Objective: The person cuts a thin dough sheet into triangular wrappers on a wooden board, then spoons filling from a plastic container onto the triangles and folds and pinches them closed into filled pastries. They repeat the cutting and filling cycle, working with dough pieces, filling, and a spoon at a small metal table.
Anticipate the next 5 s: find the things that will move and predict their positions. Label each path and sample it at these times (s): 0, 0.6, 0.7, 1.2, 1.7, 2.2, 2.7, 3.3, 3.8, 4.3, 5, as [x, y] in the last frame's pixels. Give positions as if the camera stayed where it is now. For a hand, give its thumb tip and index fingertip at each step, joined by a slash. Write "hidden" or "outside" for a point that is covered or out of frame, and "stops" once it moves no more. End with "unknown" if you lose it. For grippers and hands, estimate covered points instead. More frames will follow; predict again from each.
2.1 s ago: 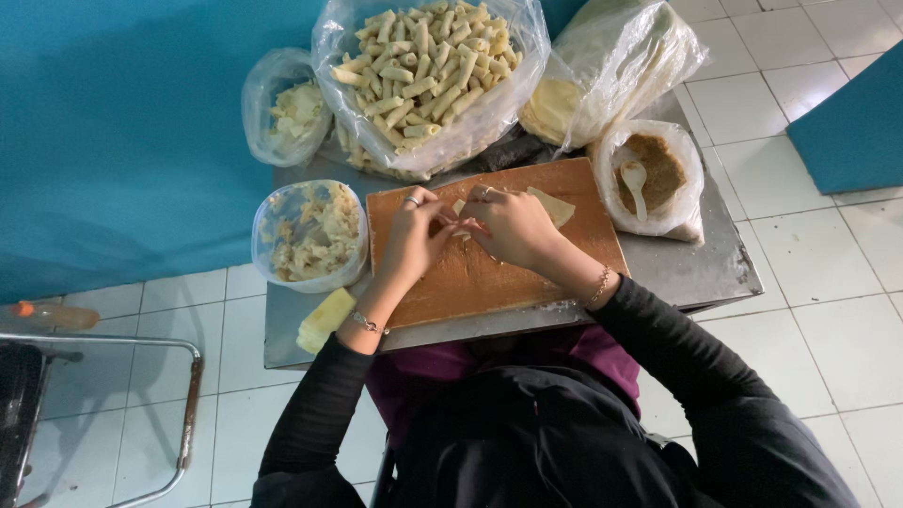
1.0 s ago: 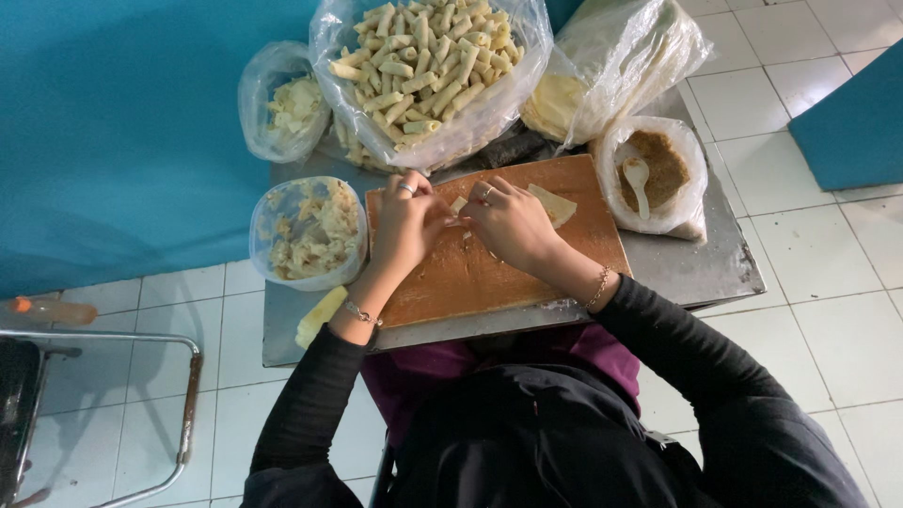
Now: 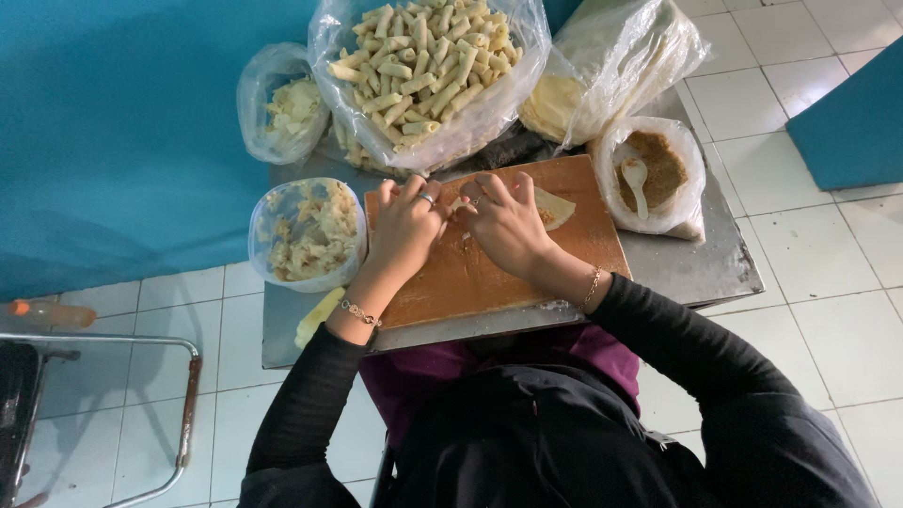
small rolled pastry: [459, 205] [460, 202] [462, 199] [464, 192] [458, 182] [428, 107] [385, 3] stops
left hand: [443, 222]/[440, 218] [451, 216]/[444, 212] [450, 215]/[446, 208] [447, 204]/[449, 192] [438, 201]/[445, 179] [462, 231]/[465, 212] [519, 227]/[502, 217] [521, 212]/[529, 194] [537, 207]/[546, 187] [539, 235]/[537, 203] [521, 205]/[519, 205]
right hand: [477, 226]/[468, 210] [479, 224]/[468, 207] [475, 217]/[461, 196] [482, 217]/[465, 186] [468, 189]/[454, 166] [432, 87]/[431, 65] [555, 193]/[557, 181] [561, 208]/[567, 192] [555, 210]/[558, 163] [550, 227]/[536, 172] [547, 208]/[544, 202]

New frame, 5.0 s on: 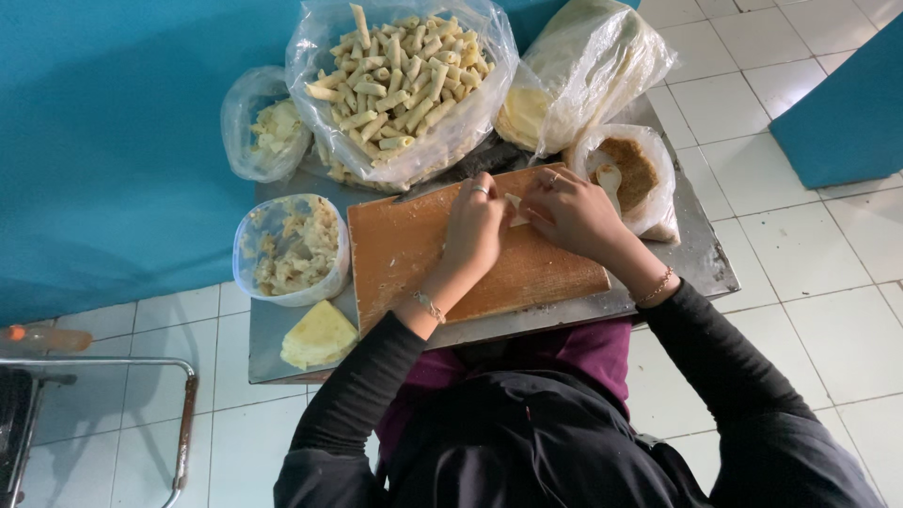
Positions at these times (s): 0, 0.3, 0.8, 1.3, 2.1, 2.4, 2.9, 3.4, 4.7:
dough wrapper with brown filling: [515, 209] [517, 209] [509, 205] [515, 206] [508, 201] [507, 193] [500, 191] [356, 14] hidden
stack of yellow triangular wrappers: [319, 337] [319, 337] [319, 337] [319, 337] [319, 337] [319, 337] [319, 337] [319, 337] [337, 329]
left hand: [506, 214]/[503, 214] [508, 226]/[513, 207] [509, 216]/[501, 212] [510, 214]/[506, 206] [495, 215]/[492, 218] [495, 201]/[501, 190] [480, 234]/[482, 217] [472, 269]/[473, 255] [340, 337]/[308, 326]
right hand: [530, 216]/[527, 210] [537, 224]/[529, 209] [527, 218]/[521, 209] [525, 221]/[520, 209] [532, 206]/[510, 198] [528, 200]/[505, 186] [504, 192]/[497, 178] [393, 45]/[398, 6] [533, 286]/[522, 277]

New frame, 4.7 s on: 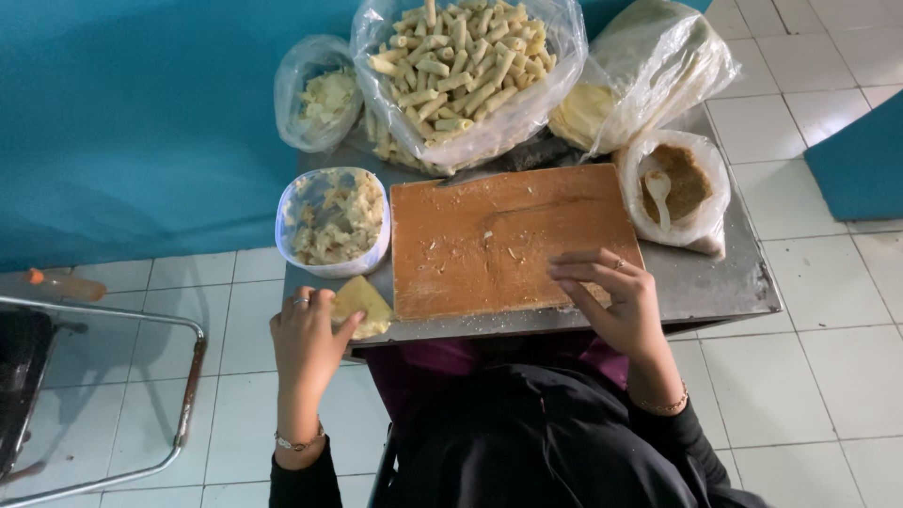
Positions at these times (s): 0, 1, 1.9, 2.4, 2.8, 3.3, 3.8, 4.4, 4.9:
stack of yellow triangular wrappers: [361, 306] [399, 345] [450, 320] [419, 270] [428, 273] [429, 273] [483, 280] [488, 278] [494, 276]
thin triangular dough wrapper: hidden hidden [537, 340] [644, 310] [694, 280] [660, 273] [603, 261] stops
left hand: [360, 315]/[330, 300] [383, 323]/[377, 315] [425, 311]/[411, 296] [400, 269]/[384, 255] [419, 272]/[406, 261] [418, 272]/[405, 258] [476, 276]/[463, 266] [504, 298]/[485, 258] [510, 297]/[492, 259]
right hand: [566, 285]/[556, 275] [481, 332]/[472, 310] [569, 329]/[566, 325] [655, 286]/[639, 251] [700, 264]/[698, 233] [567, 257]/[561, 228] [522, 283]/[525, 256] [517, 302]/[510, 283] [519, 289]/[511, 276]

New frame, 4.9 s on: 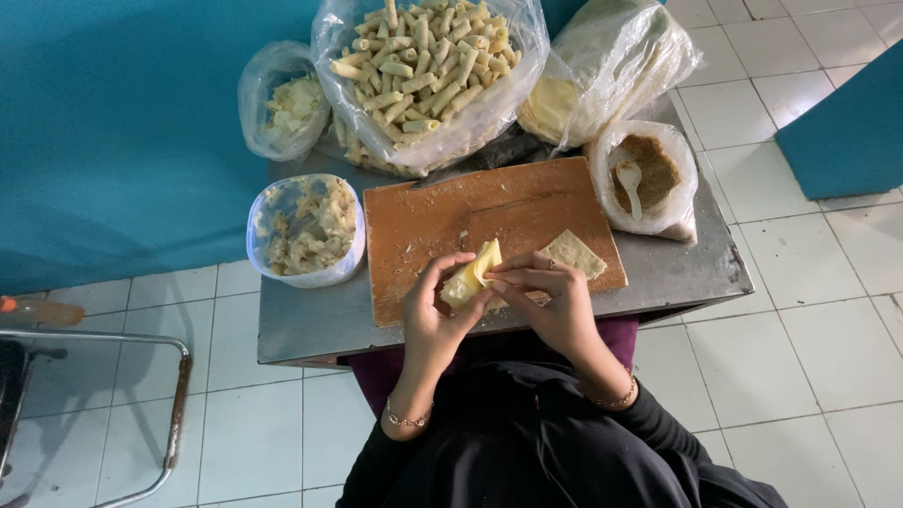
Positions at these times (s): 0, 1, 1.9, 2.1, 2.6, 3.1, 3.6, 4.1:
stack of yellow triangular wrappers: [471, 275] [441, 272] [461, 281] [455, 292] [347, 277] [409, 274] [442, 277] [452, 277]
thin triangular dough wrapper: hidden [551, 221] [496, 259] stops
thin triangular dough wrapper: hidden hidden [474, 268] [491, 260] [413, 282] stops
left hand: [491, 295]/[471, 258] [427, 276]/[410, 255] [468, 294]/[453, 267] [448, 293]/[435, 271] [329, 290]/[301, 271] [404, 283]/[383, 259] [457, 294]/[445, 254] [450, 296]/[429, 269]
right hand: [500, 287]/[491, 274] [555, 242]/[554, 238] [493, 287]/[494, 282] [516, 249]/[504, 257] [426, 303]/[424, 298] [459, 292]/[461, 275] [473, 289]/[470, 273] [512, 250]/[498, 253]

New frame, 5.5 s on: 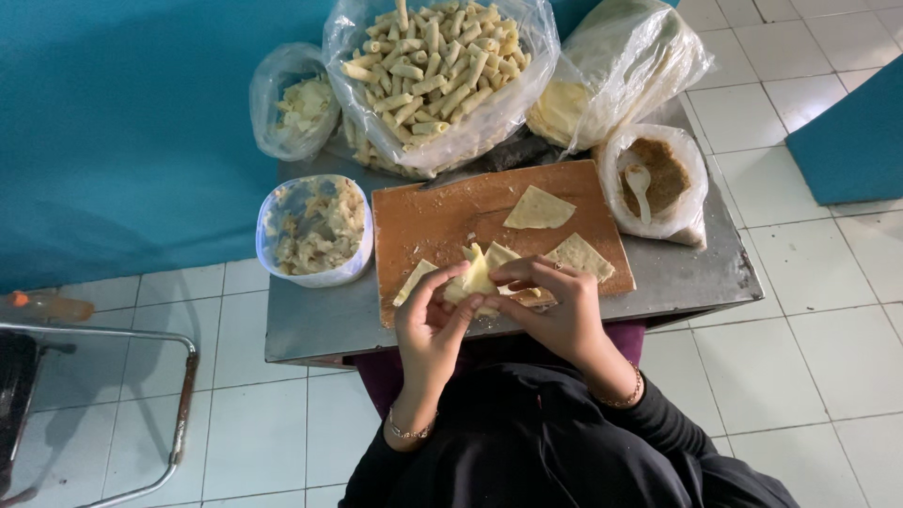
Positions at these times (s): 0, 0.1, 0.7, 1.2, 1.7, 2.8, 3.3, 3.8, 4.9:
stack of yellow triangular wrappers: [468, 278] [471, 276] [475, 271] [473, 285] [467, 292] [345, 313] [324, 323] stops
thin triangular dough wrapper: hidden hidden hidden hidden [518, 266] hidden hidden [455, 219] [455, 219]
left hand: [480, 298]/[466, 266] [485, 299]/[472, 264] [491, 301]/[484, 271] [466, 293]/[459, 288] [438, 290]/[419, 282] [317, 315]/[315, 311] [313, 320]/[316, 313] [308, 314]/[309, 303] [295, 318]/[298, 308]
right hand: [491, 299]/[497, 274] [495, 294]/[498, 273] [501, 293]/[499, 277] [508, 297]/[502, 283] [557, 241]/[545, 245] [508, 197]/[509, 194] [411, 213]/[418, 199] [338, 254]/[329, 235] [335, 260]/[327, 253]

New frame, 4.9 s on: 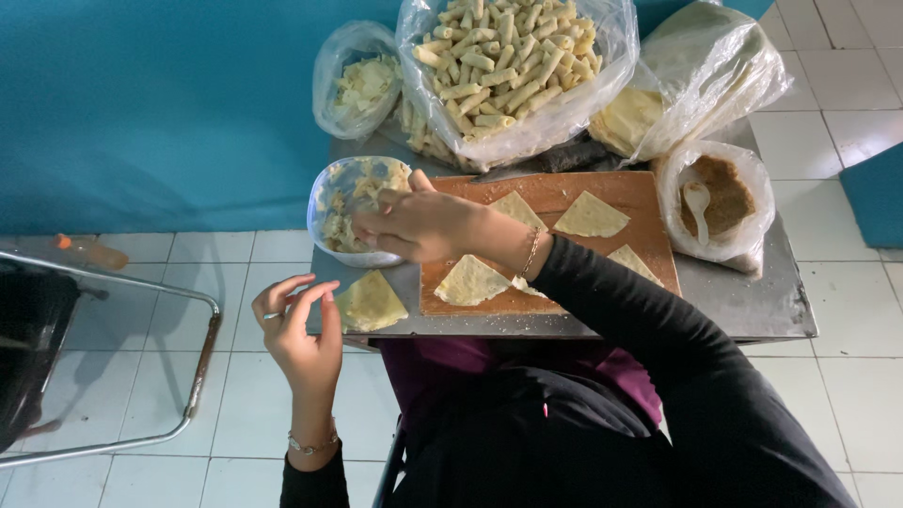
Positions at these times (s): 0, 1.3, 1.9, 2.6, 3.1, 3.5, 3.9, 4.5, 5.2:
thin triangular dough wrapper: [525, 284] [525, 284] [525, 284] [525, 284] [544, 274] [549, 270] [548, 270] [543, 273] [551, 271]
left hand: [330, 294]/[335, 285] [471, 313]/[473, 291] [472, 313]/[474, 290] [475, 315]/[476, 290] [544, 318]/[547, 286] stops
right hand: [375, 242]/[367, 234] [500, 297]/[478, 278] [491, 301]/[468, 270] [563, 273]/[536, 237] [552, 298]/[540, 262] [565, 278]/[563, 236] [579, 287]/[551, 252] [553, 295]/[535, 249] [577, 285]/[550, 256]

